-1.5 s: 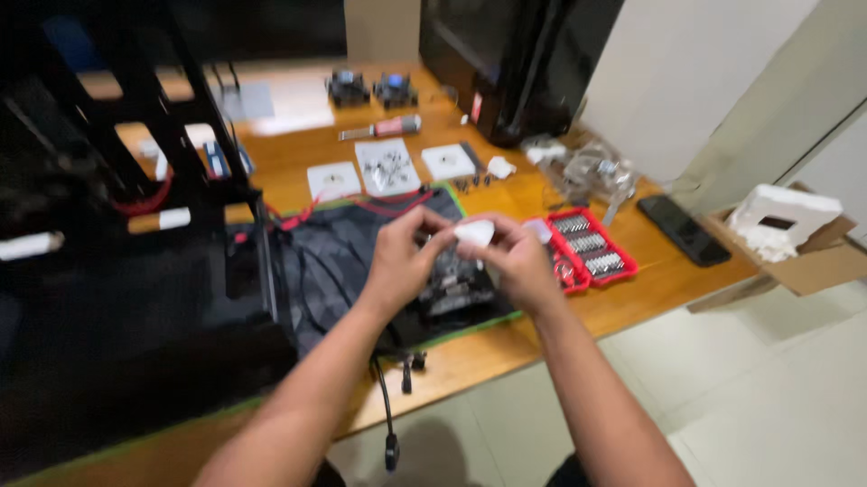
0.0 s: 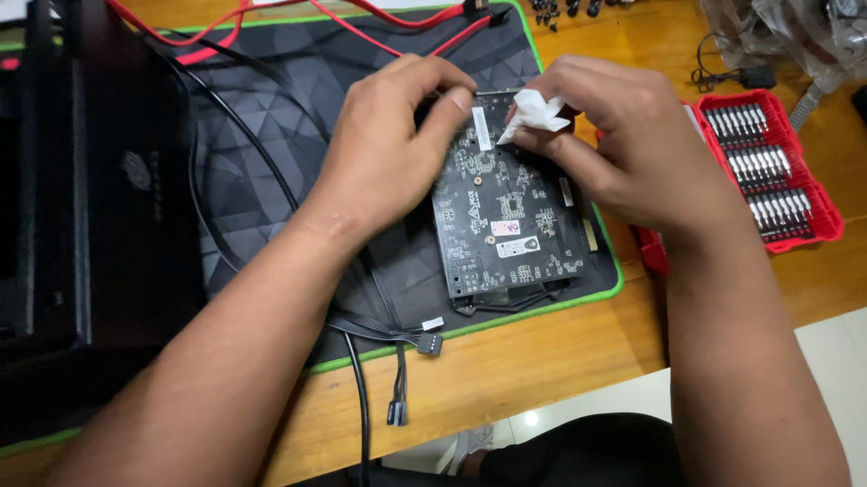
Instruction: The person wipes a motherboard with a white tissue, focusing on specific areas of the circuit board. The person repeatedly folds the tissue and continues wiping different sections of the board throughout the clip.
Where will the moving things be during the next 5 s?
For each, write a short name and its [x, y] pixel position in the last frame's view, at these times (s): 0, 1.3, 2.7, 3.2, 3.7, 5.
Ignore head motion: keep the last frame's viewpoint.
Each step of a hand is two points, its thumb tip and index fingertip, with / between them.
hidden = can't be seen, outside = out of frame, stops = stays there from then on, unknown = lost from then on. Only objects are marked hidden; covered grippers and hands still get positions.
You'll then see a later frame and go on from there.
white tissue: [535, 114] [498, 133] [490, 149] [493, 136] [468, 81] [428, 94]
black circuit board: [512, 200] [486, 242] [476, 235] [473, 232] [469, 222] [474, 224]
left hand: [463, 97]/[473, 93] [498, 220]/[469, 107] [431, 182]/[458, 129] [406, 163]/[429, 96] [369, 118]/[401, 91] [381, 117]/[402, 98]
right hand: [514, 132]/[531, 119] [478, 151]/[488, 121] [475, 168]/[477, 159] [477, 153]/[479, 143] [458, 107]/[457, 94] [428, 107]/[420, 108]

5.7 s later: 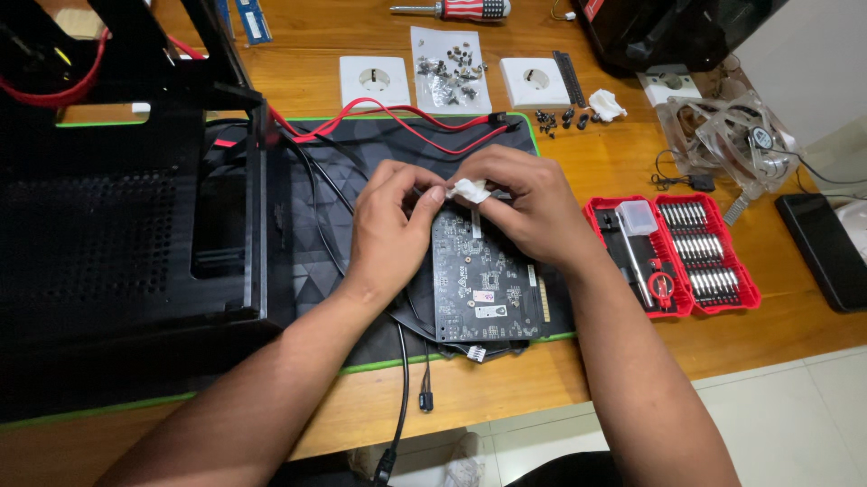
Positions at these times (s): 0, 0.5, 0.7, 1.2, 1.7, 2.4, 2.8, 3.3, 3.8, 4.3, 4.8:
white tissue: [469, 191] [467, 179] [466, 176] [454, 186] [448, 183] [456, 181] [456, 186] [452, 185] [450, 192] stops
left hand: [438, 190]/[444, 185] [446, 194]/[444, 189] [447, 192]/[443, 186] [412, 189]/[422, 197] [425, 192]/[430, 204] stops
right hand: [460, 191]/[452, 191] [453, 200]/[456, 189] [455, 200]/[458, 190] [455, 196]/[454, 191] [445, 191]/[448, 187] [452, 192]/[457, 188] [456, 195]/[454, 190] [448, 195]/[452, 193] [445, 207]/[451, 201] stops

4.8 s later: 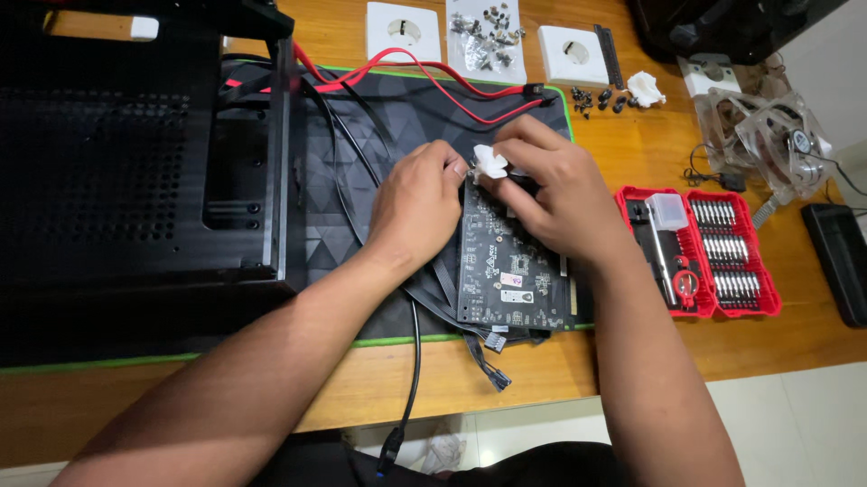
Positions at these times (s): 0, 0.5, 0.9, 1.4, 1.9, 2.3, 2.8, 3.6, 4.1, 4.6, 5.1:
white tissue: [489, 162] [482, 168] [485, 170] [485, 170] [487, 185] [483, 184] [483, 185] [508, 156] [501, 160] [502, 161] [499, 173]
left hand: [456, 163]/[455, 176] [456, 164]/[455, 177] [456, 163]/[456, 176] [457, 163]/[456, 178] [454, 162]/[455, 177] [455, 162]/[456, 178] [458, 159]/[456, 176] [466, 173]/[477, 155] stops
right hand: [487, 175]/[490, 171] [479, 182]/[483, 175] [481, 187]/[483, 177] [480, 189]/[486, 181] [486, 201]/[487, 189] [482, 201]/[484, 191] [478, 202]/[480, 193] [497, 173]/[505, 164] [490, 177]/[500, 170] [491, 178]/[503, 173] [491, 190]/[495, 182]

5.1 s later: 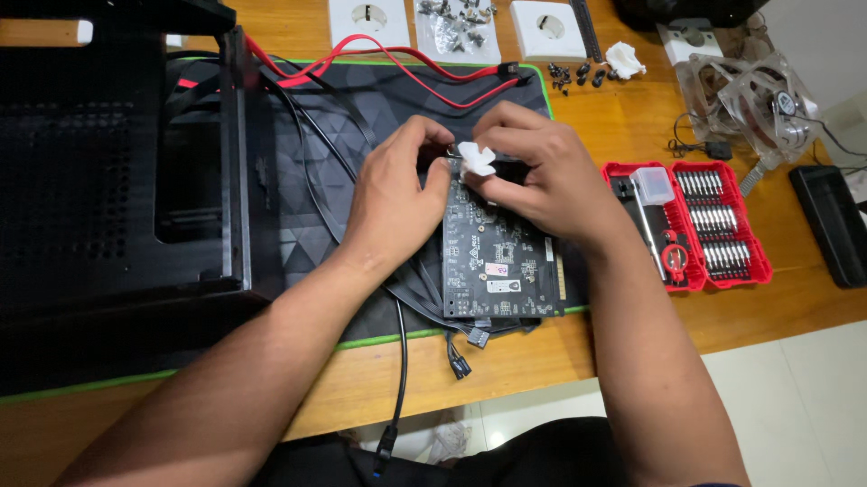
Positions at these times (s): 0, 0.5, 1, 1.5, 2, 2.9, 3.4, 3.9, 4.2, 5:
white tissue: [475, 158] [498, 138] [485, 150] [497, 150] [496, 159] [488, 145] [495, 137] [488, 136] [486, 136] [478, 142]
right hand: [469, 176]/[472, 168] [491, 158]/[494, 154] [479, 165]/[491, 163] [494, 165]/[504, 163] [495, 177]/[506, 172] [494, 161]/[493, 154] [492, 157]/[498, 154] [483, 153]/[488, 154] [478, 152]/[484, 150] [471, 156]/[477, 153]

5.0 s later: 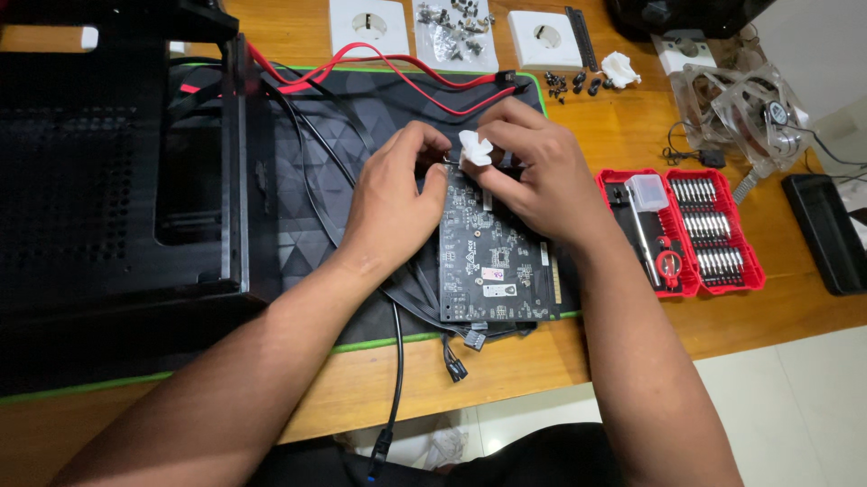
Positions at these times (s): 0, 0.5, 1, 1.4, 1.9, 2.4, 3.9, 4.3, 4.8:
white tissue: [474, 149] [477, 150] [491, 134] [486, 131] [489, 130] [487, 133] [484, 144] stops
left hand: [438, 165]/[445, 146] [439, 167]/[445, 148] [446, 158]/[452, 143] [469, 162]/[458, 156] [467, 153]/[462, 154] [469, 162]/[462, 157] [467, 152]/[458, 155] [465, 161]/[461, 154] [464, 152]/[461, 142]
right hand: [467, 163]/[473, 160] [470, 165]/[476, 162] [480, 155]/[489, 154] [475, 155]/[480, 157] [471, 158]/[474, 145] [472, 159]/[473, 108] [477, 153]/[482, 133] [471, 166]/[473, 139] [472, 159]/[472, 137]

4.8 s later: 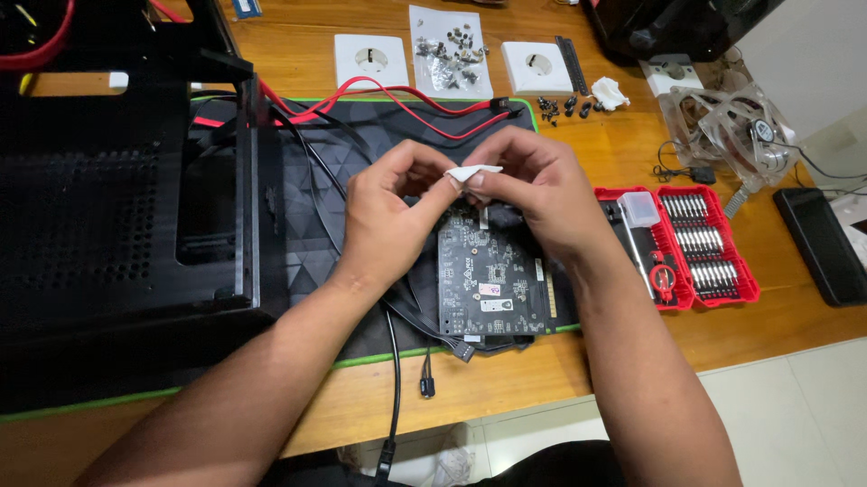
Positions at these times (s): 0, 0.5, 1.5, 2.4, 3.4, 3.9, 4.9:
white tissue: [473, 173] [472, 168] [478, 168] [468, 179] [475, 182] [476, 184] [481, 195]
left hand: [458, 176]/[456, 167] [457, 173]/[453, 160] [461, 172]/[459, 161] [453, 179]/[455, 167] [463, 174]/[458, 181] [464, 176]/[453, 184] [464, 177]/[452, 195]
right hand: [467, 183]/[466, 163] [469, 174]/[481, 158] [465, 174]/[474, 168] [465, 185]/[465, 175] [467, 190]/[465, 182] [457, 193]/[459, 171] [458, 201]/[467, 194]

